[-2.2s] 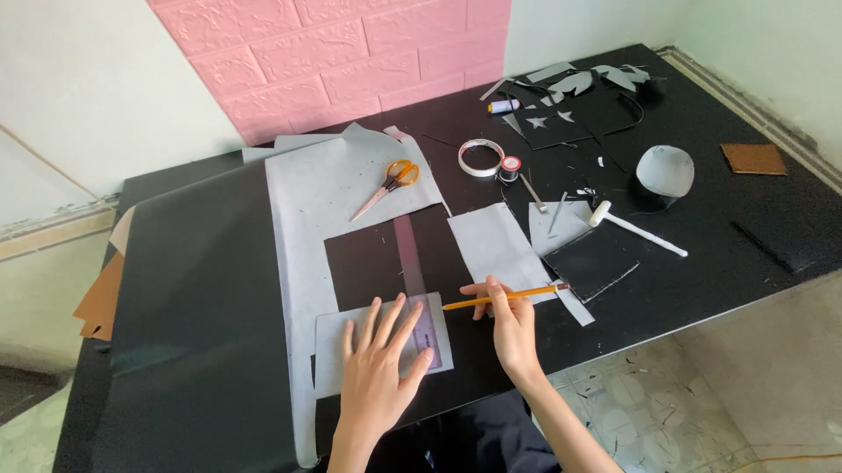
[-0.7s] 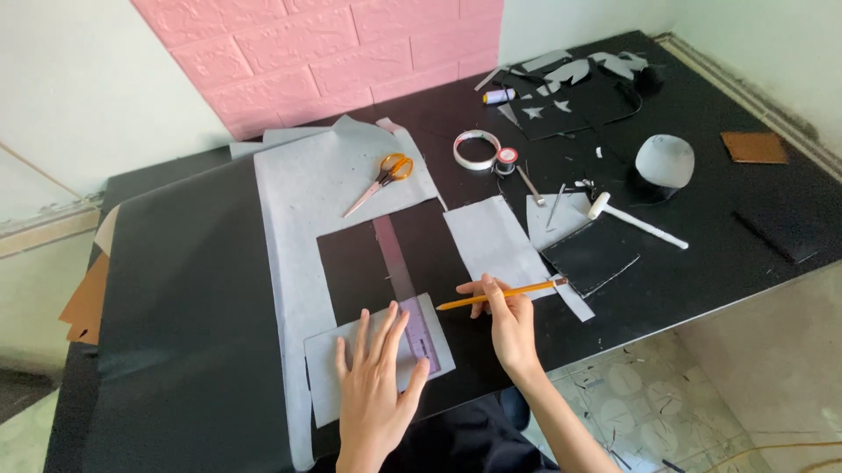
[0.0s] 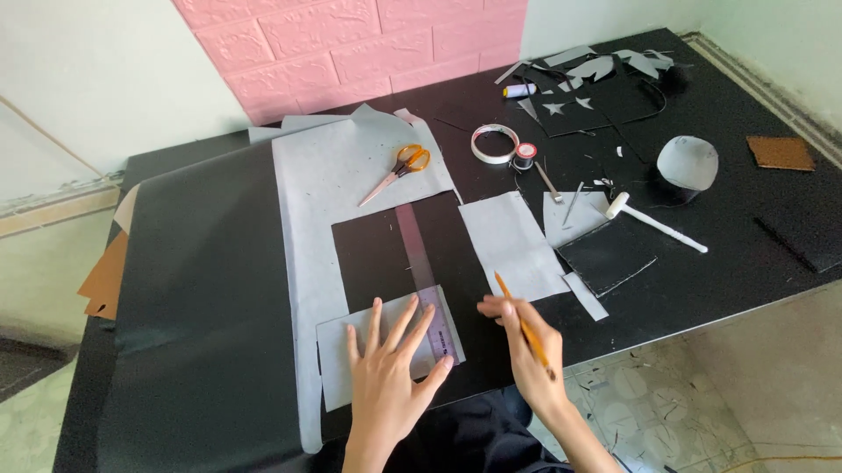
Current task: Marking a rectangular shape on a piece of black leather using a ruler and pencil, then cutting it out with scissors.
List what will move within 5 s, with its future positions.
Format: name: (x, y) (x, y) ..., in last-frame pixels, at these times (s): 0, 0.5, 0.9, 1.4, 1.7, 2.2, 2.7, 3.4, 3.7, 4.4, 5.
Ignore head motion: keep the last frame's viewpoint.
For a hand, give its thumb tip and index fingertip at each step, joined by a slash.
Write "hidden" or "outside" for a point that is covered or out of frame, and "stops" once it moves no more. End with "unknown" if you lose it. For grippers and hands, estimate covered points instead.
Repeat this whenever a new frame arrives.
orange pencil: (525, 327) (524, 352) (508, 303) (500, 297) (500, 296) (496, 298) (495, 301) (492, 301) (493, 302) (494, 302) (493, 313)
right hand: (505, 305)/(484, 302) (503, 329)/(480, 335) (508, 281)/(469, 271) (473, 276)/(462, 288) (471, 274)/(460, 289) (467, 276)/(455, 289) (465, 277)/(463, 302) (462, 277)/(463, 303) (464, 278)/(465, 305) (464, 278)/(465, 301) (462, 287)/(467, 310)

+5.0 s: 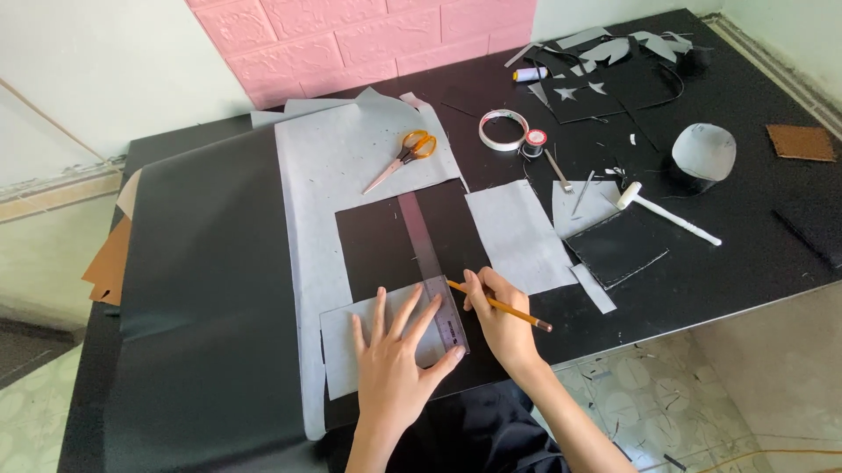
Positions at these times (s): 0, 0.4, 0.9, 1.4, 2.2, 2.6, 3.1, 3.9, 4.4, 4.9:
orange pencil: (499, 305) (515, 330) (516, 350) (526, 368) (482, 279) (454, 249) stops
translucent purple ruler: (430, 269) (431, 271) (430, 271) (432, 270) (429, 271) (434, 271) (438, 262) (438, 253) stops
rectangular black leather piece with grey backing: (393, 336) (392, 338) (393, 337) (393, 336) (393, 335) (392, 343) (362, 329) (369, 308) (348, 314) (289, 200)
left hand: (463, 347)/(440, 297) (463, 348)/(440, 297) (463, 349)/(441, 296) (464, 349)/(441, 298) (439, 326)/(418, 284) (439, 316)/(401, 284) (370, 289)/(335, 308) (357, 258)/(325, 302) (325, 258)/(326, 285) (276, 138)/(272, 170)
right hand: (467, 277)/(472, 301) (478, 300)/(483, 327) (480, 313)/(489, 345) (486, 327)/(496, 362) (516, 292)/(470, 265) (455, 342)/(449, 314) (469, 326)/(463, 300) (441, 328)/(441, 336) (452, 197)/(452, 192) (436, 139)/(400, 135)

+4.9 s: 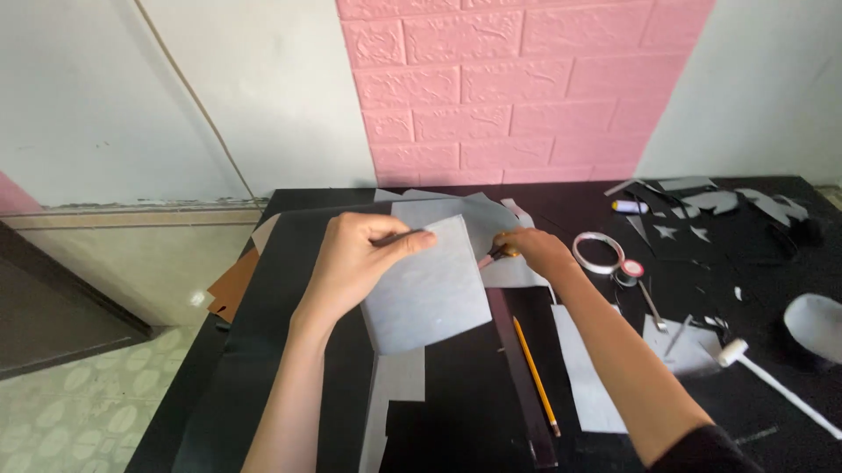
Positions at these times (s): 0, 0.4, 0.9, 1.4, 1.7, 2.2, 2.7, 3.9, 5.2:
rectangular black leather piece with grey backing: (424, 285) (416, 220) (400, 237) (406, 230) (411, 227) (413, 232) (415, 238) (375, 219) (369, 215)
orange-handled scissors: (497, 254) (488, 252) (485, 222) (490, 171) (488, 177) (496, 180) (530, 196) (457, 238) (448, 228)
left hand: (430, 237)/(417, 258) (413, 172)/(404, 191) (407, 200)/(394, 218) (408, 192)/(386, 215) (403, 184)/(388, 212) (403, 185)/(382, 214) (414, 194)/(401, 213) (354, 170)/(340, 208) (346, 164)/(335, 204)
right hand: (531, 253)/(498, 242) (496, 260)/(499, 245) (494, 250)/(504, 241) (517, 193)/(498, 214) (527, 190)/(498, 219) (518, 213)/(506, 234) (503, 235)/(500, 236) (484, 268)/(497, 287) (477, 253)/(488, 283)

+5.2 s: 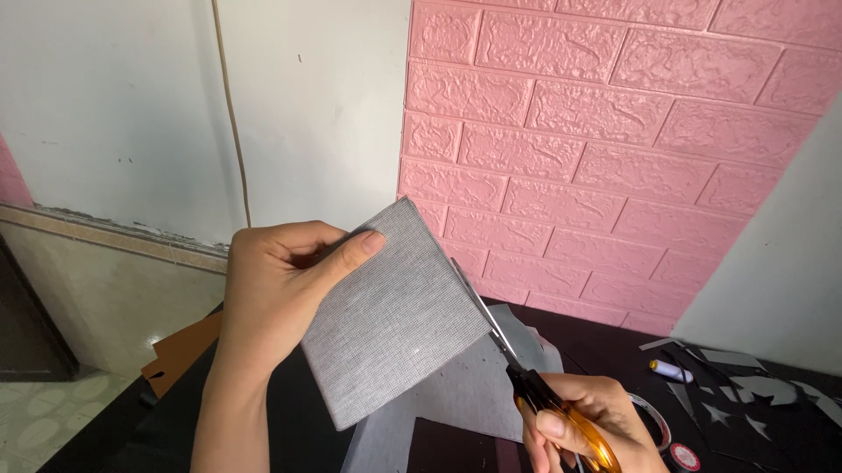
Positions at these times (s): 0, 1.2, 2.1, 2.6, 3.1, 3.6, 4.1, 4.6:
rectangular black leather piece with grey backing: (391, 315) (380, 311) (415, 332) (409, 327) (405, 328) (423, 342) stops
orange-handled scissors: (520, 373) (509, 370) (533, 371) (527, 366) (522, 365) (534, 372) stops
left hand: (380, 240)/(349, 288) (368, 238)/(347, 281) (407, 261)/(378, 298) (402, 253)/(354, 301) (398, 254)/(354, 300) (422, 270)/(388, 303) (427, 271)/(388, 308) (425, 268)/(398, 301)
right hand: (538, 415)/(537, 459) (516, 408)/(534, 456) (548, 423)/(551, 460) (535, 411)/(548, 450) (525, 407)/(540, 453) (543, 414)/(556, 450) (538, 406)/(547, 450) (537, 403)/(552, 451)

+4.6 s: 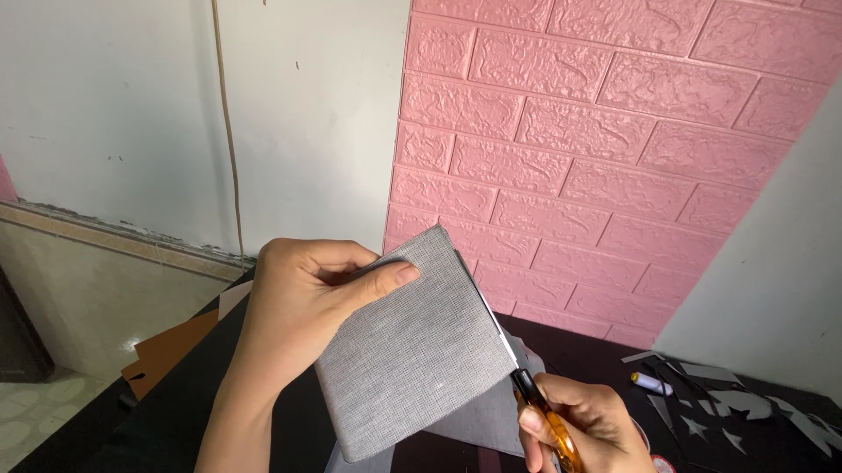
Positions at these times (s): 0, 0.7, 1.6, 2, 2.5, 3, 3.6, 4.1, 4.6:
rectangular black leather piece with grey backing: (414, 346) (433, 359) (441, 371) (439, 374) (440, 371) (436, 353) (473, 372) (498, 345) (508, 347)
orange-handled scissors: (520, 374) (534, 373) (538, 371) (534, 369) (587, 321) (560, 346) (628, 329) (615, 341) (633, 329)
left hand: (413, 275)/(386, 306) (438, 293)/(418, 312) (453, 310)/(433, 325) (453, 310)/(434, 322) (453, 312)/(442, 318) (448, 303)/(427, 317) (461, 315)/(395, 329) (478, 298)/(400, 319) (488, 307)/(473, 322)
right hand: (519, 411)/(532, 459) (533, 409)/(542, 457) (537, 412)/(540, 450) (531, 408)/(544, 450) (569, 359)/(538, 359) (514, 382)/(519, 388) (568, 351)/(565, 345) (560, 355)/(563, 372) (572, 347)/(574, 347)

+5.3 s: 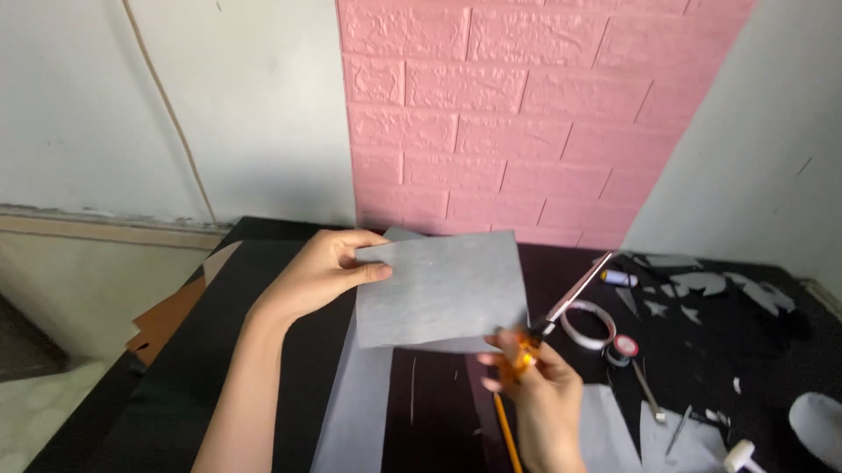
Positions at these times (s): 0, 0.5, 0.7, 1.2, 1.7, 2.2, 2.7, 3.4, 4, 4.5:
rectangular black leather piece with grey backing: (441, 292) (402, 380) (402, 368) (406, 363) (412, 367) (423, 367) (443, 381) (433, 371) (417, 377) (403, 367)
orange-handled scissors: (542, 328) (559, 391) (549, 384) (491, 345) (486, 354) (506, 350) (492, 359) (492, 360) (481, 362) (468, 372)
left hand: (391, 276)/(396, 258) (369, 358)/(377, 342) (366, 345)/(368, 333) (368, 342)/(370, 330) (375, 346)/(373, 323) (410, 388)/(421, 355) (435, 377)/(430, 343) (423, 368)/(425, 347) (433, 381)/(424, 373) (422, 374)/(412, 366)
right hand: (505, 339)/(501, 334) (558, 416)/(552, 430) (547, 405)/(547, 415) (475, 367)/(481, 360) (469, 379)/(475, 373) (483, 373)/(484, 371) (463, 389)/(465, 391) (459, 385)/(463, 382) (454, 389)/(451, 385) (444, 400)/(448, 401)

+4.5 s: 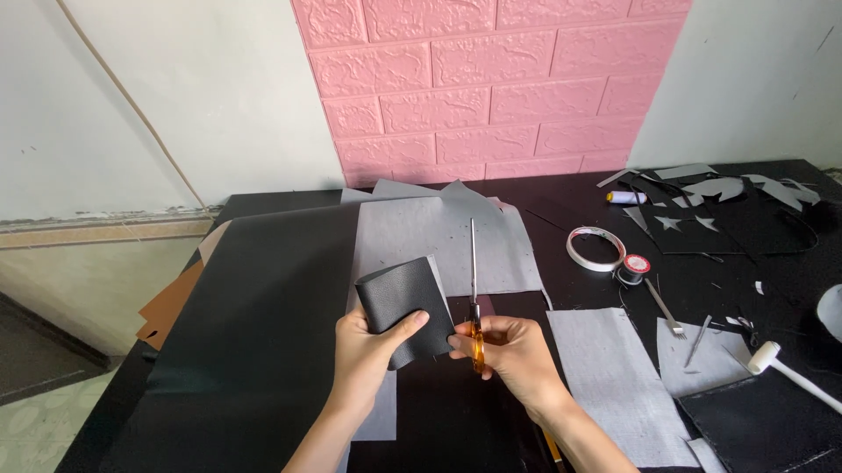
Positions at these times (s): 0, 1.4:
rectangular black leather piece with grey backing: (407, 311) (445, 322)
orange-handled scissors: (474, 307) (505, 288)
left hand: (425, 316)/(415, 309) (420, 308)/(403, 342)
right hand: (452, 338)/(457, 339) (477, 318)/(478, 313)

